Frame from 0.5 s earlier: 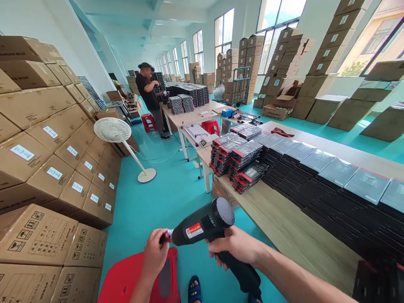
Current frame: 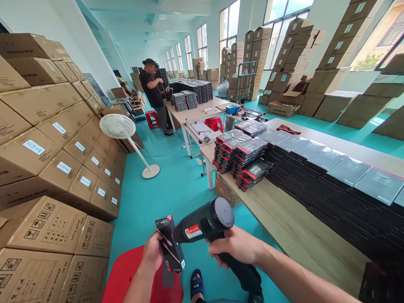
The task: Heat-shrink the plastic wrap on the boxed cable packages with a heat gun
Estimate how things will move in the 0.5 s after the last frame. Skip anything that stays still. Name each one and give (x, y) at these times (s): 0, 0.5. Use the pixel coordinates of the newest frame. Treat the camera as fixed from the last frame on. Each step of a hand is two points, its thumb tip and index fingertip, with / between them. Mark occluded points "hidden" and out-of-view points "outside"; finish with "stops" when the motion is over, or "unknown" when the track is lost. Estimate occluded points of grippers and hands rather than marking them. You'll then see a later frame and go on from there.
black heat gun: (205, 224) (211, 245)
black boxed cable package: (170, 243) (162, 242)
left hand: (165, 235)/(165, 232) (157, 239)/(156, 237)
right hand: (212, 252)/(212, 247) (218, 280)/(220, 280)

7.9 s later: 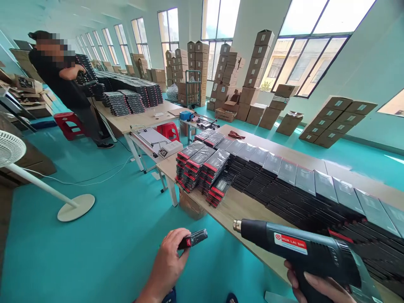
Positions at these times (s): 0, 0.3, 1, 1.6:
black boxed cable package: (193, 239) (218, 248) (255, 252) (256, 250)
left hand: (186, 246)/(193, 236) (213, 257)/(219, 247) (252, 281)/(253, 256) (251, 277)/(255, 262)

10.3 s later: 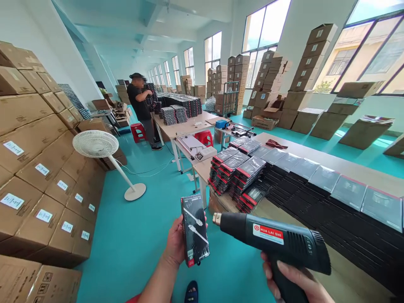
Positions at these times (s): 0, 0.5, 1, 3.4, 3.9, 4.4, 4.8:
black heat gun: hidden (255, 254) (286, 229) (247, 240) (252, 230) (257, 220) (260, 213)
black boxed cable package: (194, 229) (205, 223) (202, 226) (183, 212) (181, 211) (195, 220) (200, 228)
left hand: (186, 214)/(200, 212) (199, 213)/(210, 213) (193, 211)/(206, 208) (173, 206)/(186, 193) (169, 206)/(179, 191) (185, 211)/(197, 200) (193, 216)/(200, 217)

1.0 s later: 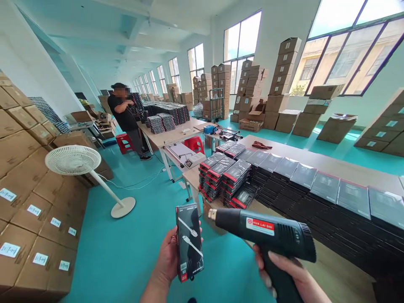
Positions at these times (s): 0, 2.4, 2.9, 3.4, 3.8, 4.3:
black heat gun: (268, 234) (231, 251) (235, 240) (239, 229) (242, 221) (237, 237)
black boxed cable package: (189, 241) (169, 228) (167, 228) (182, 236) (188, 243) (185, 237)
left hand: (180, 226)/(193, 220) (158, 223)/(171, 207) (153, 223)/(164, 205) (170, 227)/(183, 213) (180, 231)/(187, 231) (177, 227)/(181, 229)
right hand: (268, 251)/(255, 251) (235, 280)/(244, 290) unknown

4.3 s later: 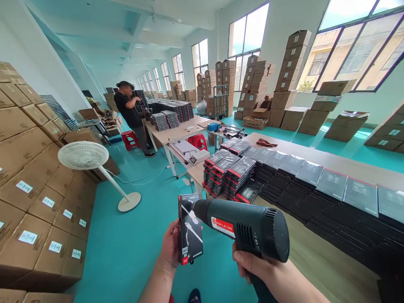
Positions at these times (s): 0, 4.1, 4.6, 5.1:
black heat gun: (241, 227) hidden hidden (223, 218)
black boxed cable package: (190, 229) (167, 222) (171, 224) (181, 245)
left hand: (182, 219)/(186, 221) (163, 223)/(166, 212) (167, 226)/(167, 221) (179, 236)/(180, 236)

